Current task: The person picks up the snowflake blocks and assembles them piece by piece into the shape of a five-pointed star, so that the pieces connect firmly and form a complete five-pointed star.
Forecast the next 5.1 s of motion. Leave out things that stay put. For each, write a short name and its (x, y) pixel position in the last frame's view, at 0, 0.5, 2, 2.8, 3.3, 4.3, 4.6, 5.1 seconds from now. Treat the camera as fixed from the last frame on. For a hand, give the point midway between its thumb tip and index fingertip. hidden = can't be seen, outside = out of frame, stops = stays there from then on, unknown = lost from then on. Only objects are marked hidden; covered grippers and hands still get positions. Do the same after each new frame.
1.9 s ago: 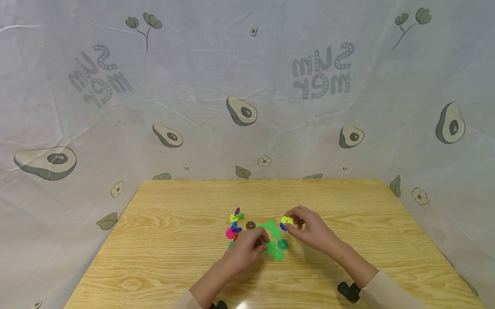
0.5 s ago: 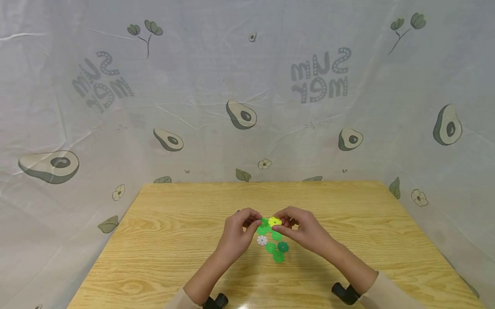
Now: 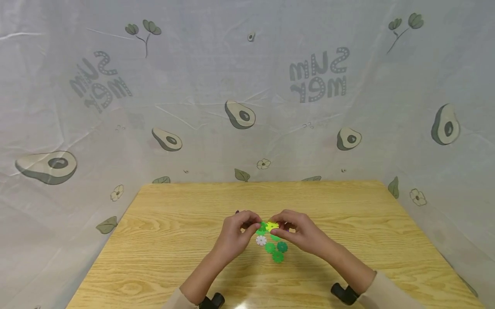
yellow snowflake block: (271, 226) (268, 224) (267, 214) (264, 210) stops
light green snowflake block: (263, 227) (261, 225) (260, 219) (259, 216) stops
blue snowflake block: (284, 229) (284, 229) (284, 228) (278, 216) (273, 217) (270, 215) stops
left hand: (266, 224) (265, 223) (264, 218) (263, 215) (263, 216) (263, 215) (263, 211) (266, 216)
right hand: (276, 227) (272, 226) (287, 230) (281, 217) (275, 219) (270, 219) stops

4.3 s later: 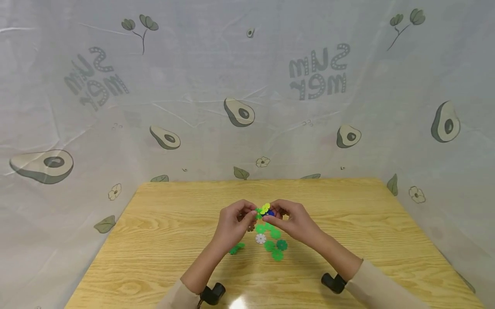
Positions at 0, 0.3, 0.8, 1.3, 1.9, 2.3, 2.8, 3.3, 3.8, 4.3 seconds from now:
yellow snowflake block: (265, 208) (265, 207) (266, 207) (257, 200) (248, 201) (251, 235) (250, 254) stops
light green snowflake block: (259, 213) (259, 212) (258, 213) (252, 208) (244, 210) (246, 243) (245, 259) stops
blue snowflake block: (270, 214) (269, 212) (269, 213) (261, 208) (252, 207) (254, 242) (252, 259) stops
dark green snowflake block: (282, 245) (282, 245) (282, 245) (282, 245) (282, 245) (282, 245) (281, 244) (283, 232) (283, 222) (281, 219)
left hand: (262, 213) (263, 210) (266, 215) (259, 210) (252, 212) (253, 245) (251, 264) (250, 264) (255, 243) (265, 241)
right hand: (270, 217) (271, 217) (270, 217) (273, 215) (288, 245) (286, 247) (285, 247) (286, 234) (285, 226) (283, 223)

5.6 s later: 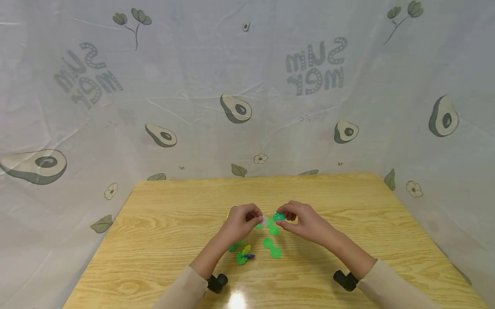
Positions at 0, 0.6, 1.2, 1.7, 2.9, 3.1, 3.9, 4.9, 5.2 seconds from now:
dark green snowflake block: (279, 218) (274, 219) (268, 214) (258, 211) (257, 209) (259, 208) (261, 209) (254, 203) (252, 201)
white snowflake block: (263, 221) (264, 219) (260, 215) (250, 214) (251, 213) (253, 213) (253, 213) (246, 208) (244, 207)
light green snowflake block: (275, 231) (275, 231) (275, 231) (275, 231) (269, 212) (266, 214) (264, 214) (258, 208) (256, 206)
left hand: (268, 220) (268, 218) (264, 214) (254, 213) (255, 212) (256, 212) (258, 212) (251, 208) (250, 206)
right hand: (281, 220) (276, 220) (271, 216) (281, 226) (271, 212) (268, 215) (266, 215) (268, 215) (271, 236)

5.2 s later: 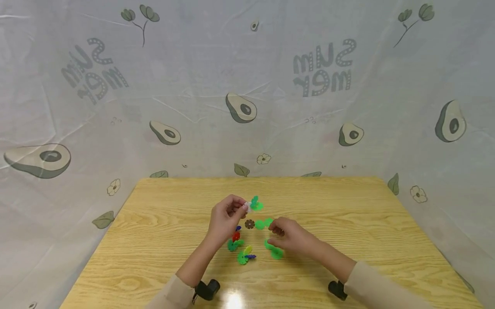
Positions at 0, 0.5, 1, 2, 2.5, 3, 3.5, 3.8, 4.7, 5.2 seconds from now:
light green snowflake block: (268, 245) (269, 244) (270, 244) (275, 216) (276, 210) (273, 211) stops
right hand: (273, 237) (272, 247) (272, 247) (277, 218) (277, 213) (275, 213) stops

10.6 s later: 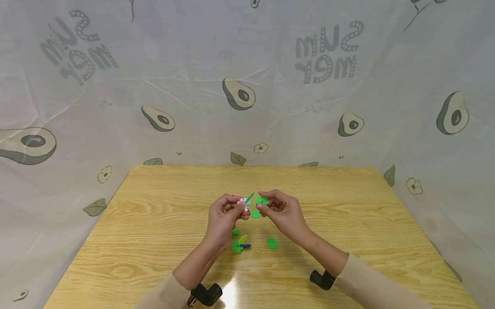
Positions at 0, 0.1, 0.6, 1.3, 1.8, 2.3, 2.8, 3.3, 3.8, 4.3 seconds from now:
yellow snowflake block: (243, 239) (243, 239) (243, 239) (243, 239) (241, 240) (240, 238) (239, 238) (250, 229) (257, 210) (257, 205)
light green snowflake block: (237, 247) (237, 247) (237, 247) (237, 247) (237, 247) (245, 245) (247, 241) (259, 230) (263, 216) (265, 209)
blue snowflake block: (246, 245) (246, 245) (246, 245) (246, 245) (243, 246) (247, 235) (244, 232) (253, 225) (259, 203) (263, 199)
dark green snowflake block: (249, 198) (250, 196) (247, 190) (237, 193) (225, 190) (226, 191) (227, 191) (226, 191) (229, 194) (234, 196)
white snowflake block: (243, 204) (243, 202) (239, 196) (230, 200) (218, 198) (219, 199) (219, 199) (220, 200) (223, 200) (229, 202)
light green snowflake block: (252, 205) (253, 203) (248, 197) (240, 199) (228, 196) (229, 197) (229, 198) (230, 198) (233, 201) (238, 202)
light green snowflake block: (262, 202) (262, 201) (258, 196) (250, 198) (236, 194) (238, 195) (238, 195) (238, 195) (241, 196) (246, 199)
left hand: (249, 202) (250, 202) (246, 193) (247, 194) (236, 191) (237, 193) (239, 194) (239, 193) (241, 194) (249, 196)
right hand: (263, 201) (264, 201) (261, 197) (253, 198) (247, 245) (250, 241) (246, 237) (255, 227) (266, 206) (266, 202)

